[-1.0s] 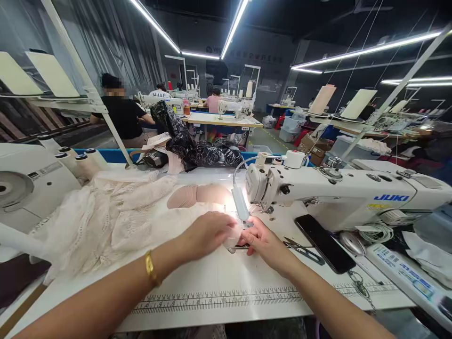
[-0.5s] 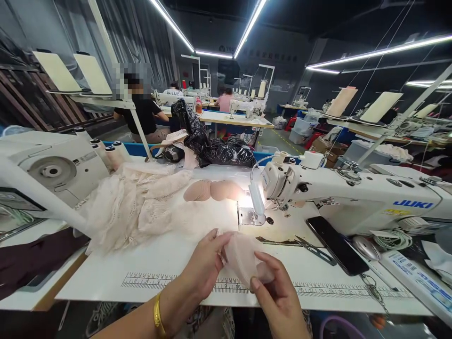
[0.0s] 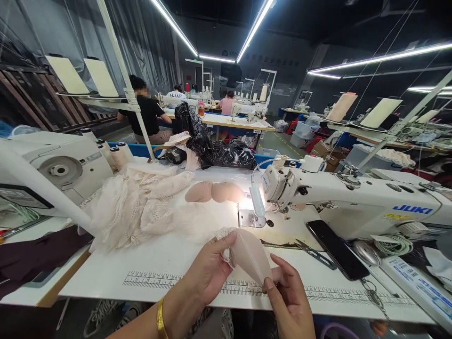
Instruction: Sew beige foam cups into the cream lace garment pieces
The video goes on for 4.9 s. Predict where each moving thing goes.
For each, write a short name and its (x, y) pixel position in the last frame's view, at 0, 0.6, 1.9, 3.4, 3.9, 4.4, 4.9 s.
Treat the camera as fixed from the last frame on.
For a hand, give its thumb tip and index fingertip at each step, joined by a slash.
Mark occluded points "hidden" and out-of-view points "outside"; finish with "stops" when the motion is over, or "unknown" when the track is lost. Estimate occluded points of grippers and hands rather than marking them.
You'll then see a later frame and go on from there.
cream lace piece with attached foam cup: (249, 257) (252, 255) (258, 246) (257, 237) (259, 233) (262, 229) (258, 225)
left hand: (238, 231)/(237, 231) (249, 233)/(250, 235) (250, 237)/(248, 244) (242, 222)/(244, 230) unknown
right hand: (271, 275)/(270, 257) (267, 276)/(272, 257) (271, 223)/(260, 225) (270, 237)/(261, 241) (274, 227)/(265, 227) (277, 220)/(269, 221) (271, 227)/(261, 220)

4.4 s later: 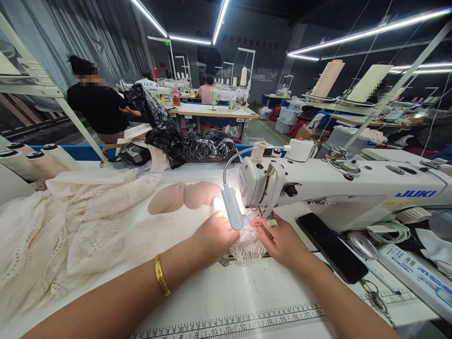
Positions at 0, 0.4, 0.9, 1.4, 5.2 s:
cream lace piece with attached foam cup: (246, 241) (239, 238) (235, 242) (245, 239) (219, 211)
right hand: (263, 227)/(253, 229) (256, 239)/(242, 232) (245, 249)/(235, 241) (263, 234)/(245, 232) (257, 235)/(245, 235)

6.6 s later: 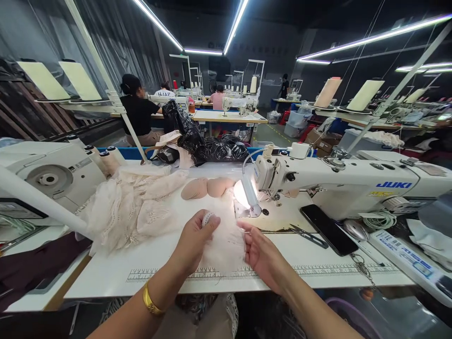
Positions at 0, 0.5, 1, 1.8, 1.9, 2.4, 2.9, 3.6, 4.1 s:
cream lace piece: (225, 245) (223, 248) (236, 243) (241, 257) (241, 258) (232, 271) (236, 215) (238, 215) (240, 214)
beige foam cup: (220, 187) (220, 187) (220, 185) (234, 236) (235, 240) (235, 250) (240, 225) hidden hidden
left hand: (225, 218)/(217, 225) (218, 225)/(216, 226) (217, 195)/(218, 186) (228, 226)/(219, 230) (230, 229)/(223, 228) (233, 250)/(231, 245) (232, 229)/(231, 234) (237, 220)/(239, 227) (244, 217)/(244, 223)
right hand: (247, 229)/(236, 225) (243, 230)/(242, 238) (244, 212)/(245, 222) (256, 216)/(249, 220) (249, 225)/(248, 224) (253, 241)/(240, 236) (248, 222)/(246, 231) (261, 218)/(250, 219) (265, 220)/(261, 226)

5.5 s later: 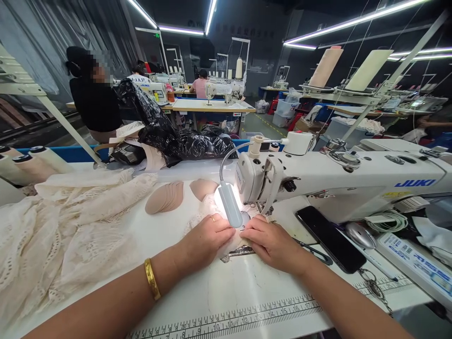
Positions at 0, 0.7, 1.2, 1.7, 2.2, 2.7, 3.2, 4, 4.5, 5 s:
cream lace piece: (225, 229) (221, 217) (219, 215) (220, 207) (212, 230) (198, 305) (215, 305) (227, 296) stops
beige foam cup: hidden hidden hidden hidden hidden (200, 310) (215, 295) (226, 300) (229, 295) (230, 296)
left hand: (230, 235)/(230, 243) (234, 226)/(233, 230) (233, 224)/(231, 232) (226, 221)/(227, 226) (219, 270)/(228, 258) (204, 300)/(213, 271) (192, 276)/(206, 266) (209, 278)/(214, 275) (217, 260)/(220, 261) (226, 272)/(229, 264)
right hand: (253, 237)/(241, 241) (257, 234)/(243, 233) (258, 234)/(243, 236) (256, 234)/(241, 233) (231, 240)/(228, 222) (216, 321)/(209, 281) (232, 293)/(239, 251) (242, 290)/(251, 246) (244, 289)/(252, 247) (246, 287)/(252, 249)

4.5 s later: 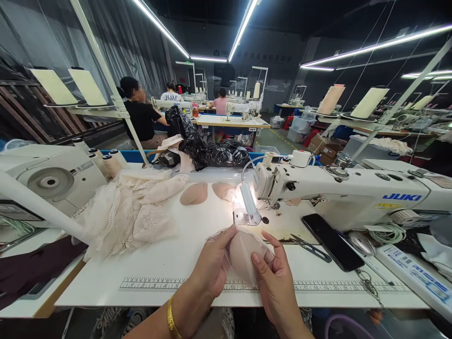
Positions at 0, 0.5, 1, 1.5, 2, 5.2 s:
cream lace piece: (246, 256) (245, 255) (236, 240) (253, 258) (256, 254) (252, 240)
beige foam cup: (245, 255) (246, 256) (243, 244) (253, 235) (256, 236) hidden
left hand: (240, 225)/(240, 233) (246, 232)/(246, 236) (247, 247)/(252, 244) (240, 242)/(242, 252) (241, 238)/(244, 248) unknown
right hand: (256, 252)/(263, 233) (257, 251)/(262, 234) (254, 265)/(260, 230) (257, 224)/(251, 233) (263, 224)/(254, 229) (270, 225)/(264, 232)

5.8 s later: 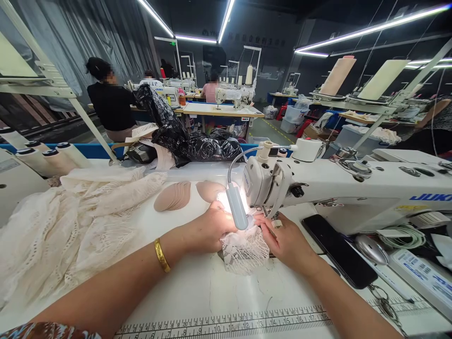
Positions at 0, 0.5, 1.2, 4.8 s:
cream lace piece: (244, 247) (244, 246) (241, 239) (236, 225)
left hand: (221, 237)/(231, 241) (222, 234)/(227, 241) (232, 264)/(231, 242) (238, 248)/(231, 250)
right hand: (265, 223)/(258, 228) (265, 228)/(255, 228) (257, 232)/(256, 239) (260, 246)/(254, 256)

